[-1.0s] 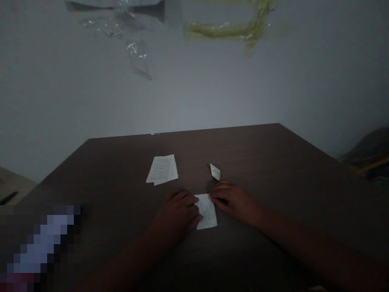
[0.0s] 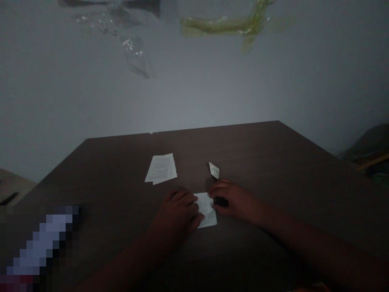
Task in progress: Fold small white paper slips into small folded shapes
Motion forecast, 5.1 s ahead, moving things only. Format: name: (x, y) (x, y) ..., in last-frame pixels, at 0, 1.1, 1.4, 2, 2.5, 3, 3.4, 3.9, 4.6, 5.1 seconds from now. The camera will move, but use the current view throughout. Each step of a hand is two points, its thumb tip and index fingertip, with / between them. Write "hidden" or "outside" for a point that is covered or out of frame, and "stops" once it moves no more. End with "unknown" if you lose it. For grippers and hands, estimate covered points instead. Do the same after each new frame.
left hand: (196, 214)/(196, 217) (196, 215)/(200, 211) (196, 217)/(201, 209) (200, 219)/(203, 209) (197, 218)/(203, 207) (197, 219)/(203, 209) stops
right hand: (211, 206)/(205, 202) (216, 221)/(204, 203) (213, 218)/(205, 203) (211, 195)/(210, 192) (212, 204)/(210, 205) (212, 197)/(209, 199) (213, 217)/(205, 207) (210, 228)/(207, 217) (214, 193)/(214, 191) (212, 205)/(214, 201)

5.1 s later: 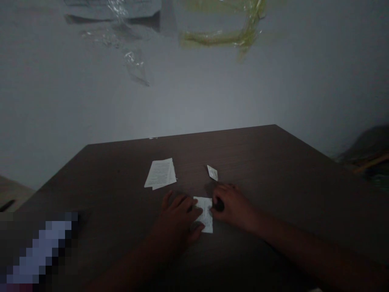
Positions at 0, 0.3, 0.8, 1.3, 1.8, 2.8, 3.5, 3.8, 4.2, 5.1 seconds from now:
left hand: (197, 224)/(202, 215) (197, 224)/(202, 214) (196, 223)/(202, 214) (197, 224)/(203, 214) (197, 224)/(202, 215) (187, 219)/(198, 214) (191, 221)/(199, 214) (192, 220)/(199, 212) (194, 222)/(199, 217) (195, 219)/(200, 210)
right hand: (212, 210)/(214, 206) (212, 198)/(217, 198) (213, 204)/(219, 204) (212, 234)/(217, 224) (213, 212)/(220, 209) (212, 219)/(206, 209) (212, 225)/(205, 214) (213, 222)/(205, 216) (210, 217)/(205, 214) (210, 220)/(202, 218)

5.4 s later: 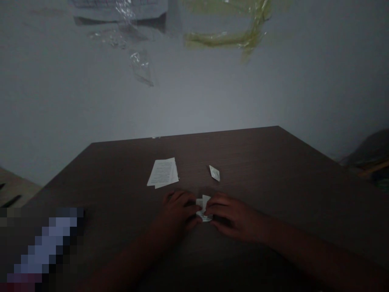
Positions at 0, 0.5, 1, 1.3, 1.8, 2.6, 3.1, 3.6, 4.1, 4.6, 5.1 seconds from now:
left hand: (194, 217)/(201, 212) (195, 218)/(199, 208) (197, 221)/(204, 214) (197, 219)/(205, 223) (197, 222)/(200, 221) (190, 214)/(194, 215) (199, 219)/(202, 220) (190, 211)/(193, 212) (200, 221)/(203, 220) (191, 212)/(195, 213) (200, 219)/(203, 221)
right hand: (211, 221)/(202, 219) (212, 216)/(204, 217) (214, 213)/(205, 213) (212, 215)/(209, 219) (209, 216)/(207, 219) (211, 208)/(211, 214) (209, 216)/(208, 223) (211, 210)/(210, 215) (209, 216)/(208, 222) (213, 210)/(209, 213) (211, 214)/(210, 221)

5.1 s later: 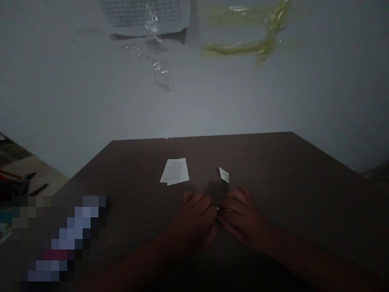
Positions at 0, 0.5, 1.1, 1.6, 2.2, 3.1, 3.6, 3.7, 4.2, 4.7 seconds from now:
white printed paper slip: (218, 208) (213, 207) (213, 206) (213, 206) (214, 202) (213, 205) stops
left hand: (209, 218)/(212, 219) (195, 207)/(200, 208) (209, 219)/(213, 218) (194, 206)/(200, 206) (202, 217)/(212, 212) (197, 217)/(212, 208) (195, 221)/(210, 213) (194, 221)/(210, 214) (190, 222)/(209, 212) (189, 222)/(209, 212)
right hand: (219, 214)/(218, 220) (222, 208)/(220, 212) (220, 214)/(218, 221) (221, 210)/(217, 212) (223, 204)/(218, 206) (221, 211)/(213, 212) (219, 217)/(210, 215) stops

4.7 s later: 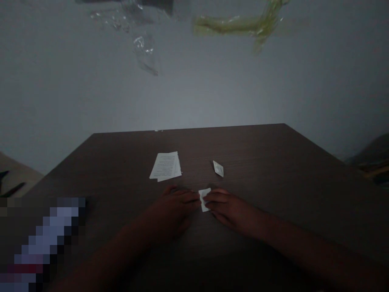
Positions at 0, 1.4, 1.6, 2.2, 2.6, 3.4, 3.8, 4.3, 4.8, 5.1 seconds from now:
left hand: (181, 218)/(203, 207) (198, 205)/(206, 200) (199, 205)/(207, 200) (199, 205)/(206, 201) (198, 206)/(206, 202) (204, 212)/(210, 206) (204, 211)/(209, 205) (206, 214)/(210, 204) (206, 213)/(210, 208) (199, 206)/(205, 210)
right hand: (211, 212)/(201, 212) (211, 196)/(203, 199) (211, 196)/(204, 197) (210, 197)/(206, 199) (213, 209)/(205, 198) (214, 197)/(212, 198) (215, 196)/(216, 192) (216, 193)/(215, 194) (217, 204)/(214, 209) (219, 206)/(219, 210)

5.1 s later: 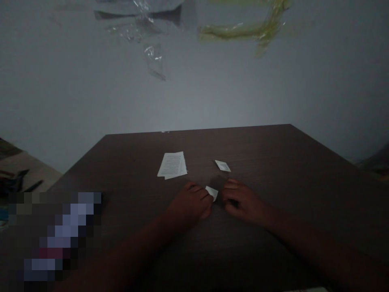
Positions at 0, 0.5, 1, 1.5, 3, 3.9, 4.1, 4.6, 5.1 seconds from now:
white printed paper slip: (211, 194) (212, 198) (211, 204) hidden hidden hidden (211, 201) (211, 200) (211, 198)
right hand: (224, 203)/(223, 208) (220, 198)/(216, 202) (215, 205)/(216, 210) (213, 207)/(213, 214) (216, 203)/(215, 213) (215, 206)/(210, 211) (218, 203)/(212, 206) (215, 206)/(211, 213) (217, 203)/(213, 205)

